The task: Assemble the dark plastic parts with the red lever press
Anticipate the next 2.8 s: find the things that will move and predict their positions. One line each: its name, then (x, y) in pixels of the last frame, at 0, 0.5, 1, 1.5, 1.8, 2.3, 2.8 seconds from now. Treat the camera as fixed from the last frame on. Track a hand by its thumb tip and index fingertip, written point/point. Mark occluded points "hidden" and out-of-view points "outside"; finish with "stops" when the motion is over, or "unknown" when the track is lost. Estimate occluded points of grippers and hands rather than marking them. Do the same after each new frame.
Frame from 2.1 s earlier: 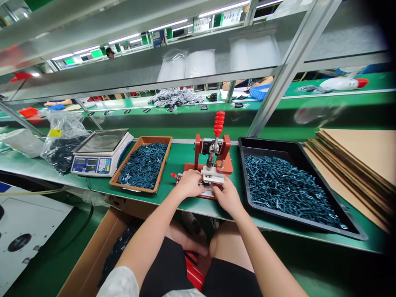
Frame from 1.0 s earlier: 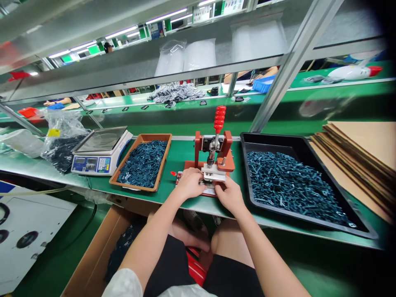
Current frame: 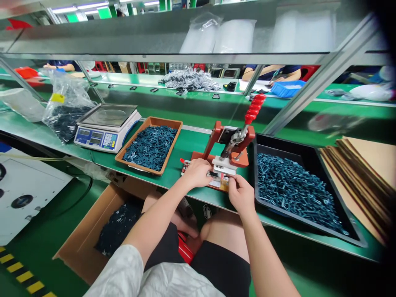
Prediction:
red ribbed press lever: (254, 108) (254, 108) (254, 108) (254, 108) (254, 108) (254, 108) (249, 130)
sliding metal fixture with small red handle: (186, 164) (186, 164) (186, 164) (195, 167) (206, 170) (204, 168) hidden
thin dark plastic strip: (228, 177) (218, 177) (217, 176) hidden hidden hidden hidden
left hand: (212, 178)/(212, 173) (213, 177)/(213, 173) (212, 177)/(212, 173) (190, 158)/(189, 151) (207, 160)/(203, 150) (203, 148)/(201, 142) (279, 119)/(270, 122)
right hand: (229, 178)/(225, 178) (220, 174)/(219, 172) (218, 174)/(215, 171) (218, 174)/(214, 169) stops

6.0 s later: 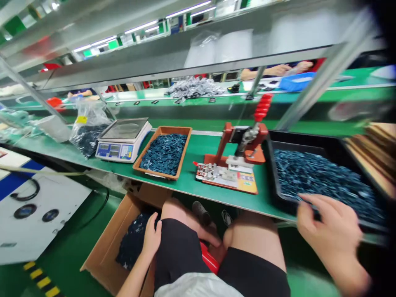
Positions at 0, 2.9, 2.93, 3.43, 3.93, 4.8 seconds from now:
left hand: (159, 223)/(159, 216) (163, 159)/(164, 154) (163, 159)/(164, 154) (160, 159)/(164, 156) (162, 158)/(163, 158) (161, 158)/(158, 157)
right hand: (296, 199)/(292, 193) (308, 185)/(309, 182) (308, 184)/(310, 181) (306, 182)/(301, 181) (306, 184)/(302, 181) unknown

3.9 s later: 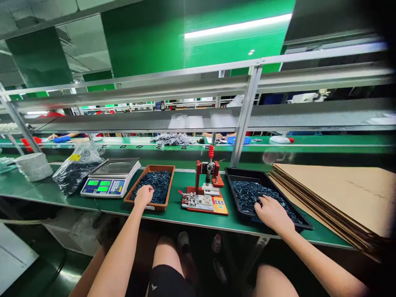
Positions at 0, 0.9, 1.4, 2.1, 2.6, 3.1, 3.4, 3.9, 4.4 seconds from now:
small dark plastic part: hidden (148, 189) (147, 188) (147, 188) (147, 188) (149, 188) (183, 201) (196, 202) (203, 197)
thin dark plastic strip: hidden hidden hidden hidden hidden (253, 209) (259, 201) (252, 202) (219, 207)

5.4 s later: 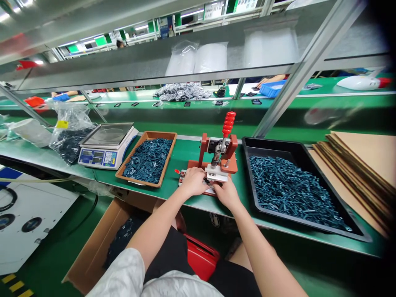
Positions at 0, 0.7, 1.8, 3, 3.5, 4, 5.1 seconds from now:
red ribbed press lever: (228, 124) (228, 124) (233, 163) (226, 127) stops
left hand: (209, 186)/(206, 180) (185, 164)/(184, 157) (234, 164)/(237, 165) (185, 189)/(176, 176) (145, 222)/(144, 221) (155, 178)/(154, 174) (154, 165)/(154, 164)
right hand: (212, 180)/(209, 175) (214, 180)/(209, 175) (218, 183)/(210, 178) (221, 190)/(222, 192) unknown

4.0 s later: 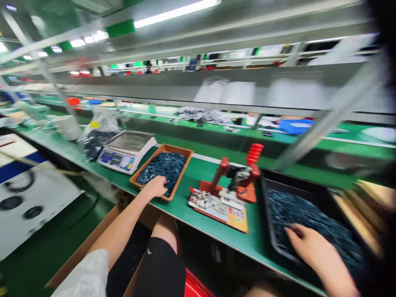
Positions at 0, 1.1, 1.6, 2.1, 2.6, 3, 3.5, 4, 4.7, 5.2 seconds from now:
small dark plastic part: hidden (164, 176) (213, 197) (216, 197) (217, 202) (218, 201) (218, 201) (217, 205) stops
thin dark plastic strip: hidden (236, 216) (237, 217) (239, 216) (235, 211) (238, 209) (235, 208) (226, 208) stops
left hand: (166, 189)/(166, 185) (170, 176)/(169, 174) (210, 198)/(213, 198) (214, 200)/(218, 199) (216, 201)/(217, 200) (216, 201)/(216, 201) (218, 202)/(218, 202) (219, 211)/(217, 202) (219, 208)/(219, 205) (219, 208)/(220, 203)
right hand: (281, 225)/(281, 233) (239, 219)/(238, 218) (240, 219)/(234, 215) (241, 219)/(239, 218) (236, 214)/(232, 215) (237, 211)/(235, 210) (234, 205)/(230, 205) (227, 207)/(225, 202) stops

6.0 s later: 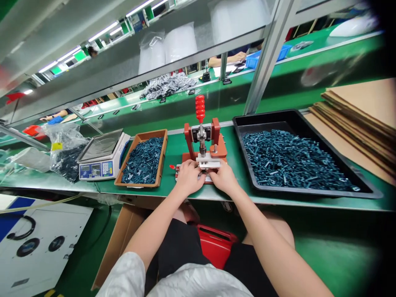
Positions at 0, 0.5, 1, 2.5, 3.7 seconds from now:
red ribbed press lever: (200, 108) (200, 108) (200, 108) (204, 116) (199, 101)
sliding metal fixture with small red handle: (178, 169) (183, 171) (193, 169) stops
left hand: (204, 174)/(203, 170) (179, 158)/(173, 150) (192, 157)/(192, 150) (215, 111)/(213, 109) (208, 93)/(213, 94)

